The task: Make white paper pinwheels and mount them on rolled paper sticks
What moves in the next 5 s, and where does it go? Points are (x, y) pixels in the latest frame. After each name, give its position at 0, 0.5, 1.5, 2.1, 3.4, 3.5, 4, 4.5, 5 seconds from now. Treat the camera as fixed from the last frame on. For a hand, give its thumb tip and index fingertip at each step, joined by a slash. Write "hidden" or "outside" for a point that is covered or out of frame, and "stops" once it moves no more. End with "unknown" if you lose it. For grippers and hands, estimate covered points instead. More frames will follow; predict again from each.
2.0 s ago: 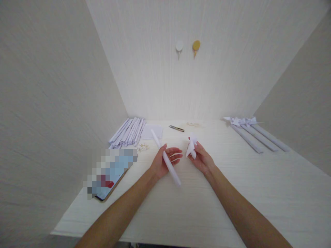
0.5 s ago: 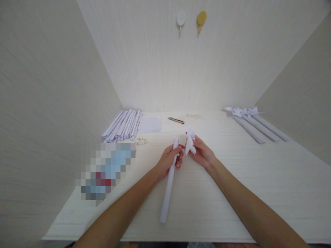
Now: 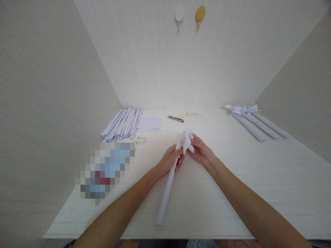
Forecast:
rolled white paper stick: (170, 180) (170, 179) (169, 181) (170, 181) (172, 180) (172, 175) (177, 167) (177, 166) (171, 159)
white paper pinwheel head: (188, 141) (187, 141) (184, 141) (184, 141) (186, 141) (187, 139) (191, 133) (191, 131) (171, 124)
left hand: (184, 150)/(182, 153) (185, 149)/(183, 153) (186, 150)/(182, 153) (186, 150)/(183, 155) (187, 154)/(184, 153) (187, 154)/(185, 153) (188, 153)/(190, 151) (187, 152)/(190, 149) (174, 141)/(175, 139)
right hand: (189, 139)/(186, 135) (187, 140)/(185, 134) (184, 142)/(185, 136) (183, 143)/(184, 137) (185, 142)/(185, 133) (186, 140)/(187, 132) (192, 133)/(195, 128) (193, 133)/(194, 129) (178, 143)/(182, 144)

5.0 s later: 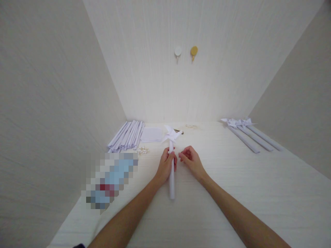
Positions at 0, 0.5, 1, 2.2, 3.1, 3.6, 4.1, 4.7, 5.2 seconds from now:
rolled white paper stick: (172, 169) (168, 165) (171, 161) (181, 158) (233, 140) (231, 140) (234, 139) stops
white paper pinwheel head: (172, 136) (166, 134) (165, 132) (173, 129) (217, 123) stops
left hand: (175, 152)/(175, 150) (170, 149)/(170, 149) (173, 151)/(171, 148) (172, 149)/(174, 153) (176, 155)/(176, 155) (177, 155)/(177, 155) stops
right hand: (179, 154)/(182, 155) (170, 176)/(176, 179) (173, 169)/(179, 174) (180, 162)/(185, 165) (234, 142)/(234, 142) (232, 141)/(231, 142) (232, 139)/(232, 139) (230, 138)/(232, 138) (214, 128)/(215, 130)

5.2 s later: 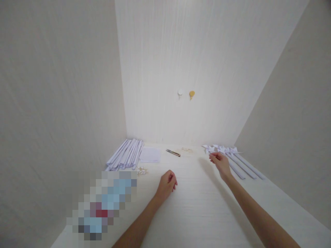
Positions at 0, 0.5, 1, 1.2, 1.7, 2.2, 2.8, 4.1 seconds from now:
white paper square: (150, 154) (150, 154) (150, 154) (150, 154) (150, 154) (153, 152) (163, 143) (174, 181)
left hand: (176, 178)/(175, 180) (174, 176)/(174, 178) (177, 177)/(176, 185) (178, 172)/(174, 179) (160, 162)/(156, 157) (158, 157)/(153, 160) (166, 139)/(164, 145) (171, 174)/(169, 179)
right hand: (209, 154)/(210, 156) (176, 174)/(177, 174) (178, 173)/(179, 177) (183, 168)/(184, 179) (185, 167)/(185, 178) (183, 167)/(183, 178) (183, 167)/(183, 178) (183, 179)/(183, 167)

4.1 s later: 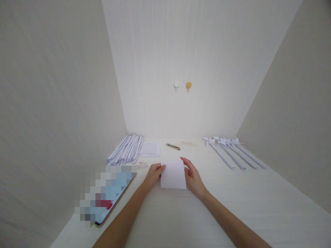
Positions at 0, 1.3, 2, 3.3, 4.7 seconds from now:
white paper square: (173, 174) (177, 167) (176, 167) (180, 170) (183, 165)
left hand: (168, 166)/(167, 171) (169, 167)/(168, 169) (169, 169)/(168, 171) (179, 171)/(174, 174) (175, 168)/(175, 167)
right hand: (180, 170)/(181, 159) (185, 167)/(186, 169) (185, 167)/(186, 170) (181, 169)/(180, 170) (184, 168)/(187, 164)

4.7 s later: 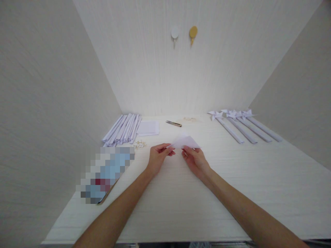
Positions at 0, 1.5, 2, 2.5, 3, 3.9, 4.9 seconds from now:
white paper square: (184, 143) (179, 148) (180, 148) (178, 148) (179, 147) (182, 139) (184, 140)
left hand: (174, 147)/(174, 146) (169, 144)/(168, 146) (168, 144)/(168, 146) (166, 142)/(166, 145) (170, 144)/(171, 149) (174, 147)/(175, 150) (177, 151)/(177, 154)
right hand: (184, 146)/(188, 142) (181, 150)/(184, 155) (182, 150)/(183, 154) (180, 150)/(182, 154) (181, 151)/(184, 153) (195, 139)/(198, 138) (197, 138)/(199, 137)

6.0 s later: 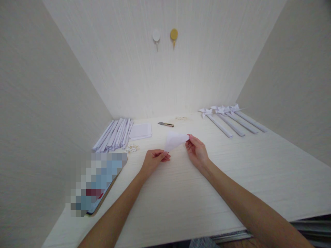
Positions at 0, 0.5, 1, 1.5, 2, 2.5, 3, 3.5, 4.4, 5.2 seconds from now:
left hand: (169, 152)/(170, 156) (167, 150)/(167, 155) (166, 148)/(169, 155) (163, 146)/(168, 154) (163, 145)/(169, 153) (164, 146)/(169, 153) (162, 144)/(166, 146) stops
right hand: (189, 136)/(190, 136) (189, 134)/(190, 141) (183, 137)/(185, 143) (182, 137)/(177, 137) (182, 137)/(178, 141) (183, 136)/(178, 139) (182, 136)/(180, 140) (182, 137)/(179, 141) (181, 136)/(175, 138) (182, 137)/(177, 141)

